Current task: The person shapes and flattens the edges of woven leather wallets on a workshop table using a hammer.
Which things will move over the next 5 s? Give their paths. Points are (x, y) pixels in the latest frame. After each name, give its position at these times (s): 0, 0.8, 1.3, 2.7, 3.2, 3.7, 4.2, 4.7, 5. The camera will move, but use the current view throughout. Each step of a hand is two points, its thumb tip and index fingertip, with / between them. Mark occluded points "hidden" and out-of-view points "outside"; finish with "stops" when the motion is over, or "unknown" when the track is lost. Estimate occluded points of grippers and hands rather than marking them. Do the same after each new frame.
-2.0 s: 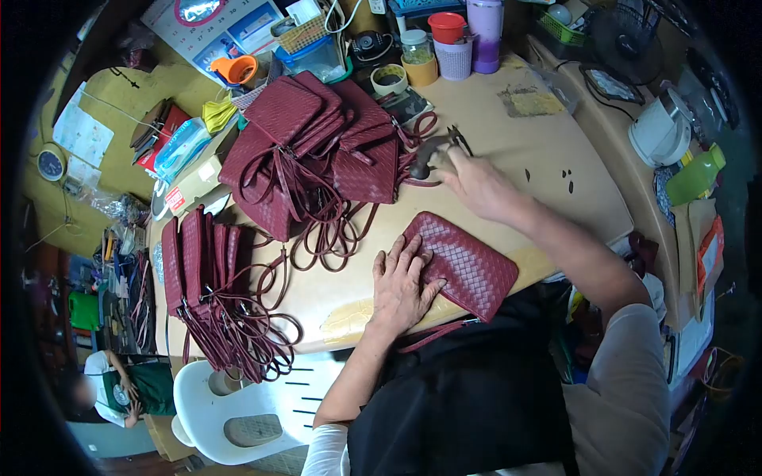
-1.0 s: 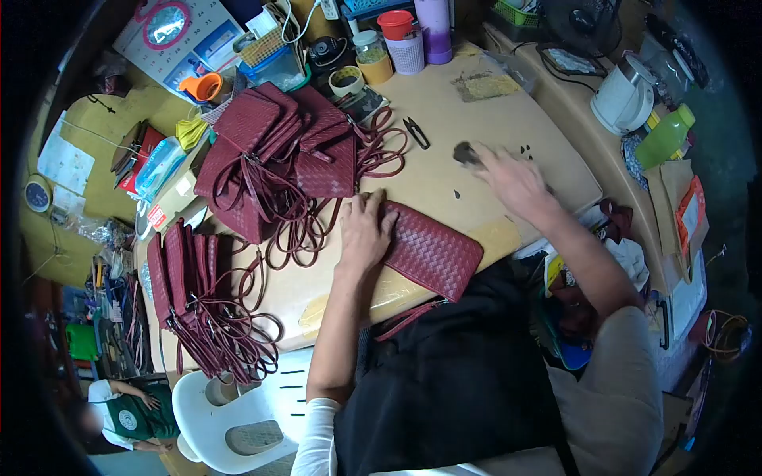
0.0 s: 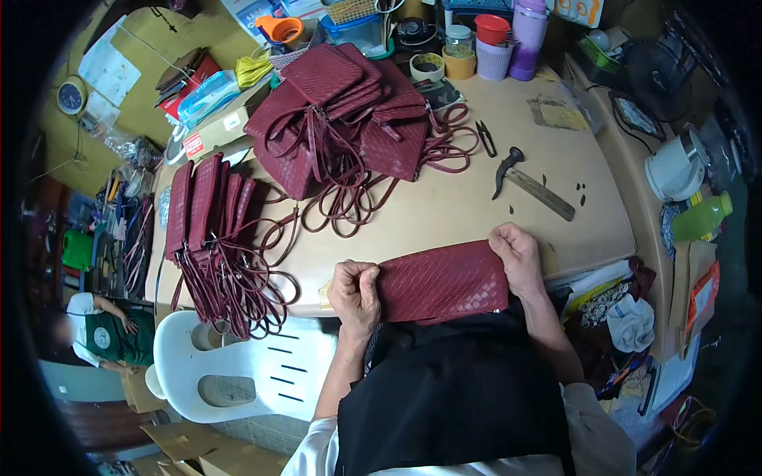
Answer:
hammer with wooden handle: (529, 184) (529, 184) (529, 184) (408, 188) (404, 195) (405, 211) (485, 185) (499, 191) (499, 191)
maroon woven leather wallet: (442, 282) (441, 266) (438, 286) (447, 257) (449, 255) (449, 257) (456, 267) (441, 288) (440, 292)
left hand: (370, 265)/(368, 274) (399, 265)/(395, 243) (388, 265)/(381, 266) (443, 289)/(432, 251) (443, 287)/(432, 250) (415, 265)/(396, 232) (406, 243)/(402, 238) (416, 259)/(411, 254) (416, 266)/(411, 265)
right hand: (488, 238)/(487, 240) (482, 243)/(479, 224) (475, 247)/(483, 245) (403, 189)/(416, 195) (397, 206)/(415, 198) (405, 210)/(424, 209) (475, 199)/(478, 181) (427, 248)/(430, 245) (425, 253)/(429, 254)

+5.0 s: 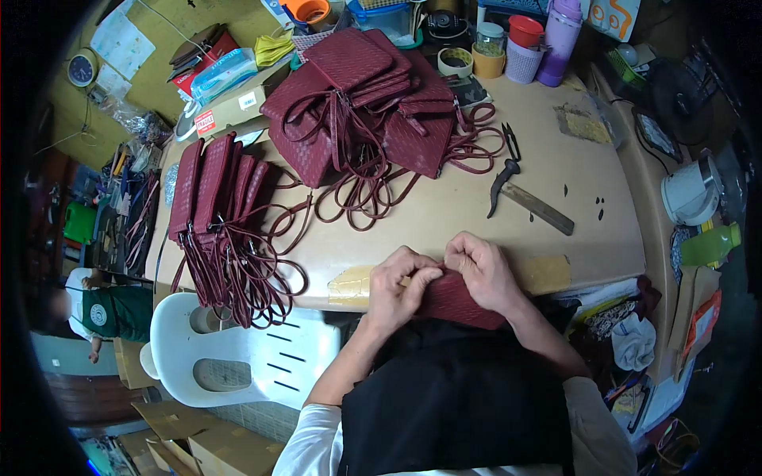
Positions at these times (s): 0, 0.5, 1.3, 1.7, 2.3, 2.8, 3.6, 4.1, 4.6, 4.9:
hammer with wooden handle: (524, 198) (524, 198) (516, 188) (475, 208) (486, 231) (541, 195) (546, 185) stops
maroon woven leather wallet: (457, 297) (437, 274) (470, 271) (456, 268) (458, 268) (459, 266) (220, 221) (201, 175) (211, 169) (211, 169)
left hand: (436, 269)/(430, 267) (374, 249)/(373, 252) (425, 255)/(414, 227) (446, 304)/(449, 273) (446, 306)/(441, 268) (430, 282)/(414, 272) (199, 263)/(173, 218) (196, 212)/(182, 195) (312, 118)/(290, 100) (342, 88)/(338, 75)
right hand: (445, 256)/(449, 257) (477, 256)/(484, 254) (518, 198)/(528, 185) (462, 231)/(456, 228) (477, 244)/(489, 231) (519, 222)/(528, 186) (451, 230)/(448, 229) (563, 219)/(571, 202) (552, 194)/(559, 176) (554, 193)/(562, 182)

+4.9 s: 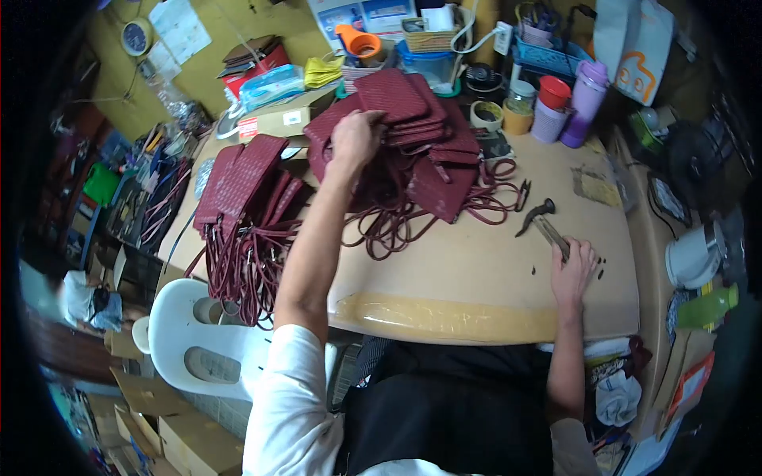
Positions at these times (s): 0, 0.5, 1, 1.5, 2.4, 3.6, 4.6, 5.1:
hammer with wooden handle: (549, 231) (549, 231) (549, 231) (554, 252) (502, 276) (439, 264) (517, 260) (539, 268)
maroon woven leather wallet: (391, 96) (458, 315) (448, 303) (450, 300) (450, 302) (454, 312) (446, 298) (445, 285)
left hand: (382, 126)/(380, 114) (393, 310)/(415, 300) (398, 300)/(398, 305) (468, 343)/(485, 314) (426, 329)/(435, 299) (429, 336)/(442, 320) (459, 298)/(475, 270) (420, 360)/(458, 356)
right hand: (559, 250)/(568, 240) (527, 282)/(528, 278) (554, 272)/(569, 255) (553, 268)/(551, 271) (507, 292)/(515, 269) (450, 270)/(461, 271) (508, 266)/(513, 253) (529, 272)/(531, 271)

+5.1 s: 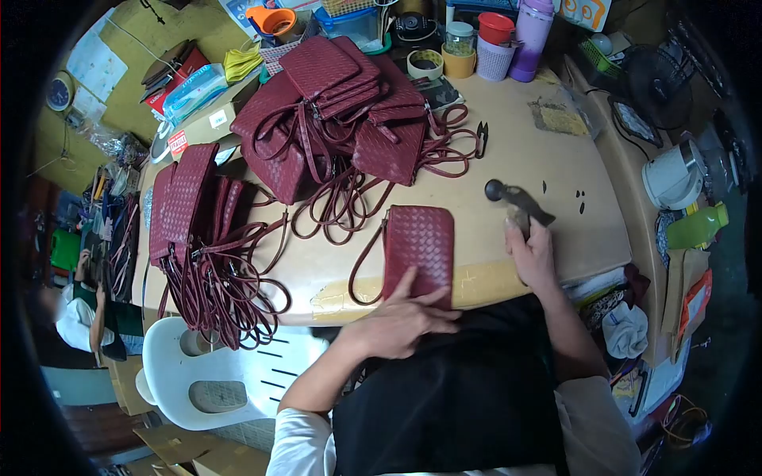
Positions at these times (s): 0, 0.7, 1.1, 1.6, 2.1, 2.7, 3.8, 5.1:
hammer with wooden handle: (518, 217) (479, 187) (461, 206) (469, 277) (462, 299) (518, 217) (523, 212) (523, 212)
maroon woven leather wallet: (418, 256) (407, 269) (415, 246) (416, 236) (416, 237) (413, 235) (414, 294) (428, 280)
left hand: (411, 342)/(451, 328) (403, 340)/(413, 298) (431, 317)/(424, 254) (408, 260)/(412, 230) (410, 263)/(410, 230) (439, 296)/(437, 269) (336, 274)/(341, 290) (391, 281)/(369, 250)
right hand: (507, 222)/(509, 220) (474, 200)/(484, 191) (455, 213)/(469, 205) (463, 290)/(466, 278) (463, 307)/(472, 292) (483, 225)/(482, 196) (459, 261)/(461, 253) (453, 290)/(470, 242)

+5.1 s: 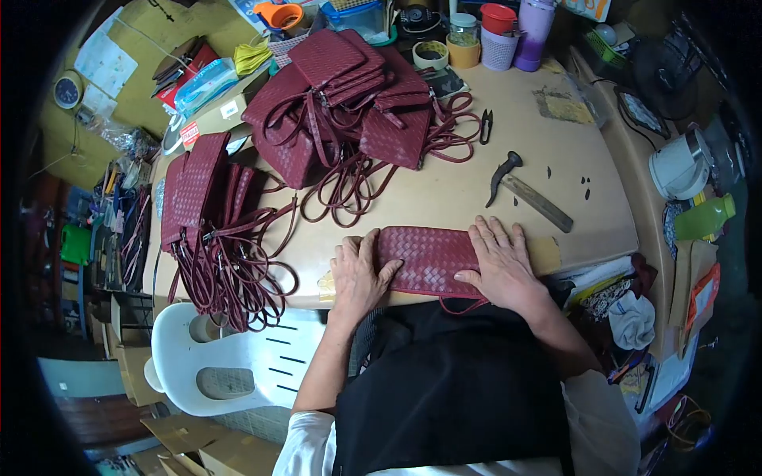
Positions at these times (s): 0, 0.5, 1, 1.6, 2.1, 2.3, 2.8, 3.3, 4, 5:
hammer with wooden handle: (526, 193) (526, 193) (517, 186) (523, 171) (500, 264) (490, 273) (535, 181) (528, 161) stops
maroon woven leather wallet: (433, 262) (439, 255) (417, 243) (441, 225) (449, 212) (450, 213) (389, 250) (183, 186) (173, 200) (181, 192)
maroon woven leather wallet: (325, 57) (325, 57) (325, 57) (325, 57) (325, 57) (325, 57) (325, 57) (325, 57) (325, 57) (443, 248)
left hand: (397, 262)/(375, 232) (415, 290)/(408, 259) (356, 297)/(341, 272) (421, 286)/(420, 259) (434, 274)/(427, 246) (436, 272)/(419, 241) (357, 288)/(344, 281) (197, 215)/(182, 205) (217, 177)/(190, 156) (380, 271)/(399, 247)
right hand: (458, 272)/(475, 224) (448, 187)/(440, 198) (506, 190)/(516, 177) (516, 186)/(522, 180) (500, 274)/(509, 261) (490, 279)/(498, 264) (536, 202)/(543, 173) (536, 201)/(543, 171) (533, 166)/(535, 144) (554, 168)/(557, 160)

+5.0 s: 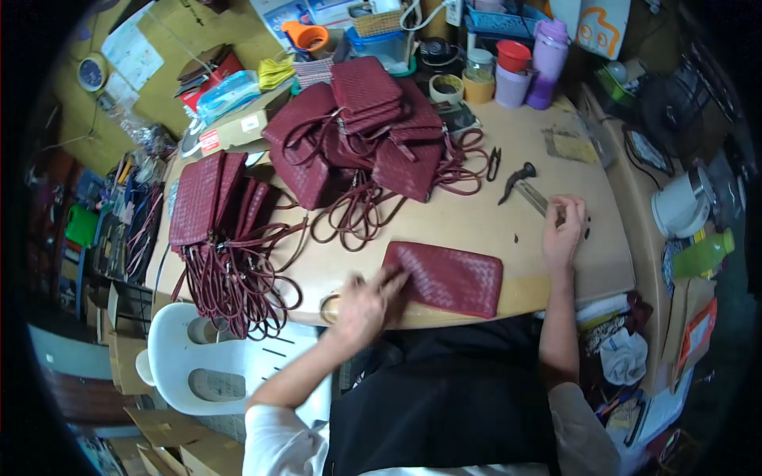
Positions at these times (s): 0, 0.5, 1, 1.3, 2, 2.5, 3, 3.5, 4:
hammer with wooden handle: (530, 194) (530, 194) (530, 194) (532, 197) (492, 192) (515, 206) (525, 213) stops
maroon woven leather wallet: (443, 278) (446, 295) (454, 312) (443, 272) (432, 271) (432, 276) (435, 258) (413, 265) (408, 276)
left hand: (381, 296)/(402, 275) (392, 257)/(391, 252) (419, 286)/(403, 280) (425, 284)/(416, 244) (444, 322)/(454, 283) (392, 306)/(376, 268) (419, 313)/(427, 300) (433, 340)/(424, 291) (398, 327)/(398, 312)
right hand: (555, 208)/(558, 200) (481, 266)/(491, 257) (523, 214)/(535, 196) (528, 211)/(531, 207) (490, 204)/(501, 198) (512, 224)/(518, 207) (414, 337)/(425, 311) (416, 325)/(420, 293) (452, 278)/(462, 279)

